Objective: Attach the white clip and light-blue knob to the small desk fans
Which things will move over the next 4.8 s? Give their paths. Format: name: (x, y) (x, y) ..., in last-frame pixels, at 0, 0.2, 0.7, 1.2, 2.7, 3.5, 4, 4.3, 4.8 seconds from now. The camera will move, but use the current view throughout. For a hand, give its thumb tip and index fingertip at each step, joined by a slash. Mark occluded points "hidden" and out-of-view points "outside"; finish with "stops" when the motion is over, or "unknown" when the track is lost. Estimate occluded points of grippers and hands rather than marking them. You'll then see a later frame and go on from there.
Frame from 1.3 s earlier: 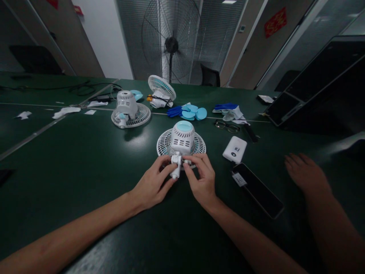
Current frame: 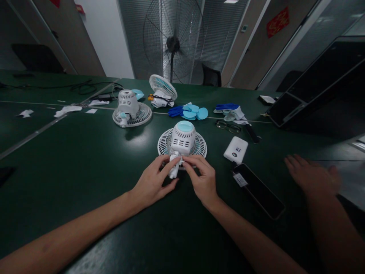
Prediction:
left hand: (174, 178)/(180, 159) (173, 174)/(178, 159) (173, 173)/(177, 159) (172, 173)/(178, 159) (171, 173)/(177, 160) (173, 169)/(178, 158) (174, 169)/(177, 158) (175, 169)/(178, 159) (175, 171)/(179, 161)
right hand: (186, 164)/(182, 158) (183, 166)/(182, 157) (183, 167)/(179, 161) (184, 167)/(179, 162) (183, 169)/(179, 164) (184, 166)/(181, 162) (185, 168)/(181, 163) (184, 167)/(180, 164) (183, 166)/(181, 168)

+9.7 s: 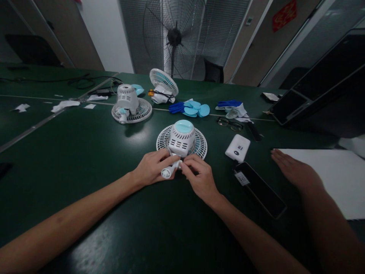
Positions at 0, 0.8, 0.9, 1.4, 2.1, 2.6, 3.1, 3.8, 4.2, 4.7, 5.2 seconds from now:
right hand: (182, 165)/(181, 171) (184, 167)/(181, 163) (185, 167)/(182, 163) (184, 167)/(182, 163) (183, 167)/(181, 165) (181, 165)/(182, 173) (181, 169)/(180, 162) (181, 164)/(182, 170) (182, 169)/(182, 163) (184, 168)/(179, 165) (183, 169)/(178, 163)

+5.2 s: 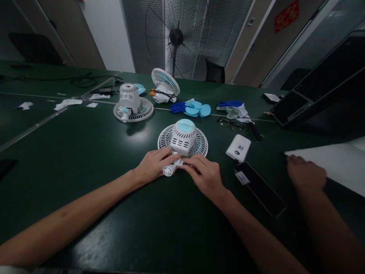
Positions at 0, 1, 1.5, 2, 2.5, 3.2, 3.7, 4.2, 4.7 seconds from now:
right hand: (184, 167)/(180, 162) (184, 161)/(183, 170) (185, 169)/(182, 164) (184, 167)/(182, 163) (183, 162)/(186, 170) (184, 169)/(183, 160) (183, 167)/(183, 165) (184, 161)/(185, 172) (183, 168)/(182, 162)

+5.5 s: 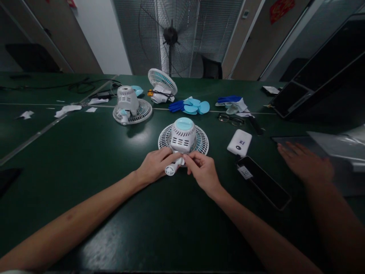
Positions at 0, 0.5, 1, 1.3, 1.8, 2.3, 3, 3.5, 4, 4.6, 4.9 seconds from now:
right hand: (184, 158)/(185, 164) (185, 165)/(184, 161) (184, 167)/(184, 160) (184, 164)/(184, 162) (184, 167)/(183, 159) (186, 163)/(185, 161) (185, 165)/(184, 158) (185, 162)/(185, 166) (185, 164)/(183, 163) (185, 166)/(183, 159) (186, 157)/(186, 167)

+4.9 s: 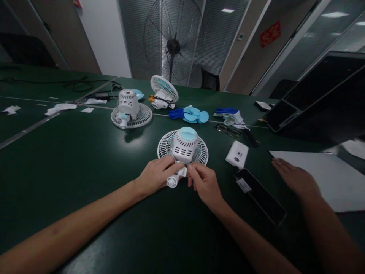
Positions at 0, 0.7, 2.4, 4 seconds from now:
small white desk fan with light-blue cap: (184, 148) (184, 149) (184, 149) (40, 120)
left hand: (180, 175)/(182, 166) (180, 176)/(182, 166) (180, 176)/(181, 166) (82, 130)/(76, 111)
right hand: (189, 167)/(188, 177) (188, 176)/(185, 171) (187, 176)/(185, 170) (182, 176)/(179, 183)

